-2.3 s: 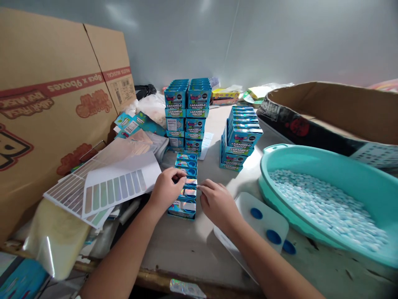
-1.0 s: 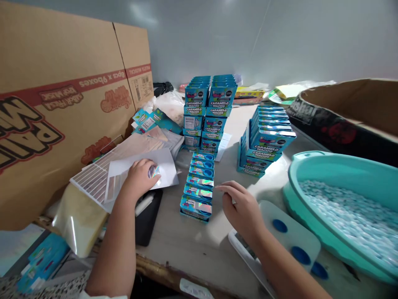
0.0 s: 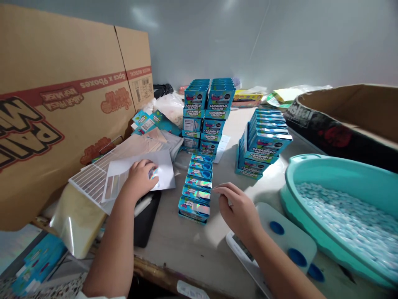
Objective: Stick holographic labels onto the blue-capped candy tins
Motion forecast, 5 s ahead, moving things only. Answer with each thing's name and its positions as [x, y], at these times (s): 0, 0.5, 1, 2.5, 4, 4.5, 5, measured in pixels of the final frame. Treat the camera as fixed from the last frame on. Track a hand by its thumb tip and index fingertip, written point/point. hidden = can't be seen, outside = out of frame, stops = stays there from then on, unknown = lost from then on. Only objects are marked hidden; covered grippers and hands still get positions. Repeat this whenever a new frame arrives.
white sheet of holographic labels: [139, 174] [138, 174] [137, 174] [138, 174] [134, 183] [121, 174] [121, 177]
holographic label strip: hidden hidden hidden hidden [124, 160] [96, 132] [220, 177]
left hand: [155, 175]/[157, 168] [157, 171]/[156, 168] [156, 172]/[152, 168] [157, 172]/[160, 168] [130, 153]/[126, 149] [84, 119]/[86, 111] [218, 161]/[203, 151]
right hand: [223, 192]/[210, 194] [220, 194]/[209, 195] [218, 194]/[208, 195] [219, 194]/[208, 195] [220, 197]/[206, 176] [220, 197]/[206, 173] [237, 177]/[224, 168]

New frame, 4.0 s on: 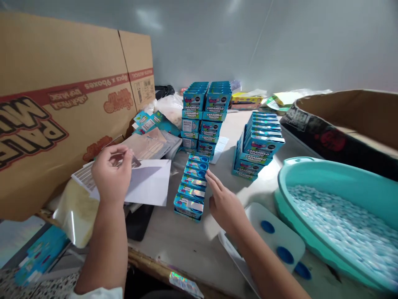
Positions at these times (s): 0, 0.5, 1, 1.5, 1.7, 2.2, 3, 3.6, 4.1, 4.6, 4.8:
white sheet of holographic labels: [134, 180] [121, 171] stops
holographic label strip: [124, 158] [100, 131] [213, 176] [205, 161] [206, 162] [204, 166] [204, 168] [204, 173] [202, 174] [202, 179] [201, 178]
left hand: [130, 151]/[127, 148] [90, 119]/[92, 111] [211, 160]/[199, 151] [209, 156]/[190, 152] [209, 159]/[193, 155] [197, 164]/[190, 161] [199, 164]/[196, 168] [200, 168]/[196, 171] [199, 170]/[188, 158] [199, 170]/[193, 168] [198, 171]/[193, 168]
right hand: [215, 196]/[202, 175] [215, 195]/[203, 173] [230, 176]/[219, 168] [210, 159]/[205, 156] [210, 163]/[206, 164] [213, 168]/[210, 163] [215, 169]/[210, 166] [214, 175]/[210, 171] [208, 175]/[213, 171] unknown

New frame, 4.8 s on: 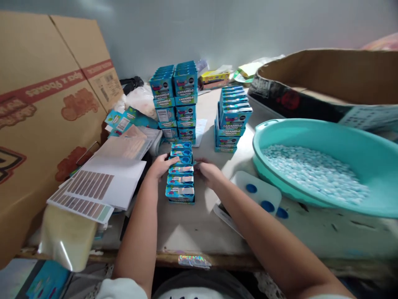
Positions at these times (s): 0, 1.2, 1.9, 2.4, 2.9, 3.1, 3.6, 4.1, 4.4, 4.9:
holographic label strip: [188, 164] [191, 154] [194, 157] [206, 147] [193, 158] [192, 158] [191, 159] [186, 157] [185, 156] [188, 159]
left hand: [183, 157]/[179, 156] [185, 158]/[176, 157] [183, 157]/[180, 156] [176, 151]/[172, 145] [198, 167]/[191, 152] [195, 163]/[193, 158] [195, 164]/[194, 158] [182, 153]/[183, 152] [178, 152]/[178, 151] [186, 156]/[186, 154]
right hand: [189, 160]/[193, 163] [203, 145]/[203, 145] [189, 156]/[189, 152] [207, 143]/[205, 140] [192, 153]/[190, 150] [190, 154]/[188, 150] [189, 156]/[188, 151] [191, 155]/[188, 152] [193, 154]/[190, 151] [194, 156]/[195, 154]

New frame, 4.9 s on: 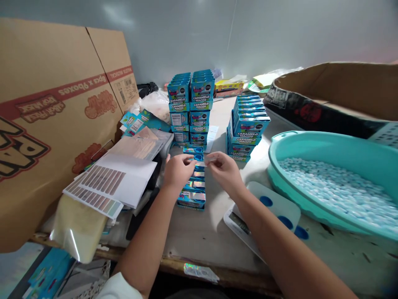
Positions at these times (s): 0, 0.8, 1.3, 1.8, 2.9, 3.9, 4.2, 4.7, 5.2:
white sheet of holographic labels: [117, 179] [117, 179] [117, 179] [123, 180] [128, 181] [126, 187] [114, 185] [110, 184] [110, 184]
holographic label strip: hidden hidden hidden hidden hidden [113, 192] [75, 206] [78, 207] [202, 139]
left hand: [198, 161]/[197, 159] [194, 163]/[190, 152] [192, 163]/[191, 159] [128, 164]/[133, 159] [120, 183]/[129, 178] [118, 189]/[115, 190] [86, 201]/[80, 205] [96, 213]/[88, 218] [198, 138]/[186, 146]
right hand: [206, 161]/[206, 160] [206, 164]/[206, 162] [201, 163]/[201, 160] [208, 164]/[208, 150] [207, 162]/[203, 154] [139, 210]/[122, 192] [132, 208]/[117, 194] [133, 224]/[126, 178] [202, 151]/[198, 140]

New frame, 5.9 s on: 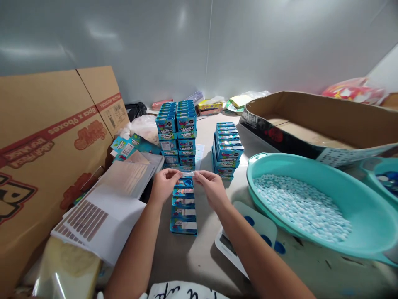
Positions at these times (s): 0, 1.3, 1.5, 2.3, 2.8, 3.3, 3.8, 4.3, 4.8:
white sheet of holographic labels: [103, 223] [103, 223] [103, 223] [103, 223] [110, 222] [101, 226] stops
holographic label strip: [187, 174] [188, 182] stops
left hand: [184, 171]/[180, 174] [184, 180]/[181, 172] [183, 180]/[181, 171] [182, 179]/[177, 175] [117, 206]/[123, 198] [105, 226]/[109, 217] [102, 223]/[105, 223] [102, 220]/[104, 219] [103, 221]/[105, 217]
right hand: [193, 171]/[192, 175] [193, 177]/[200, 187] [193, 177]/[199, 188] unknown

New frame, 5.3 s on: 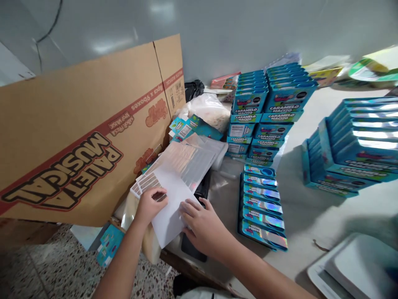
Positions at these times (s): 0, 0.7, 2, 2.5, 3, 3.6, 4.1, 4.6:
holographic label strip: hidden hidden hidden [156, 202] [198, 189] [278, 165] [275, 164] [275, 168]
left hand: [165, 197]/[166, 193] [164, 196]/[166, 195] [160, 198]/[171, 198] [157, 203]/[161, 204] unknown
right hand: [183, 228]/[179, 218] [182, 228]/[178, 218] [182, 228]/[178, 218] [183, 229]/[178, 217] [179, 249]/[179, 208] [290, 165]/[283, 163] [291, 152]/[281, 153] [286, 165]/[282, 165]

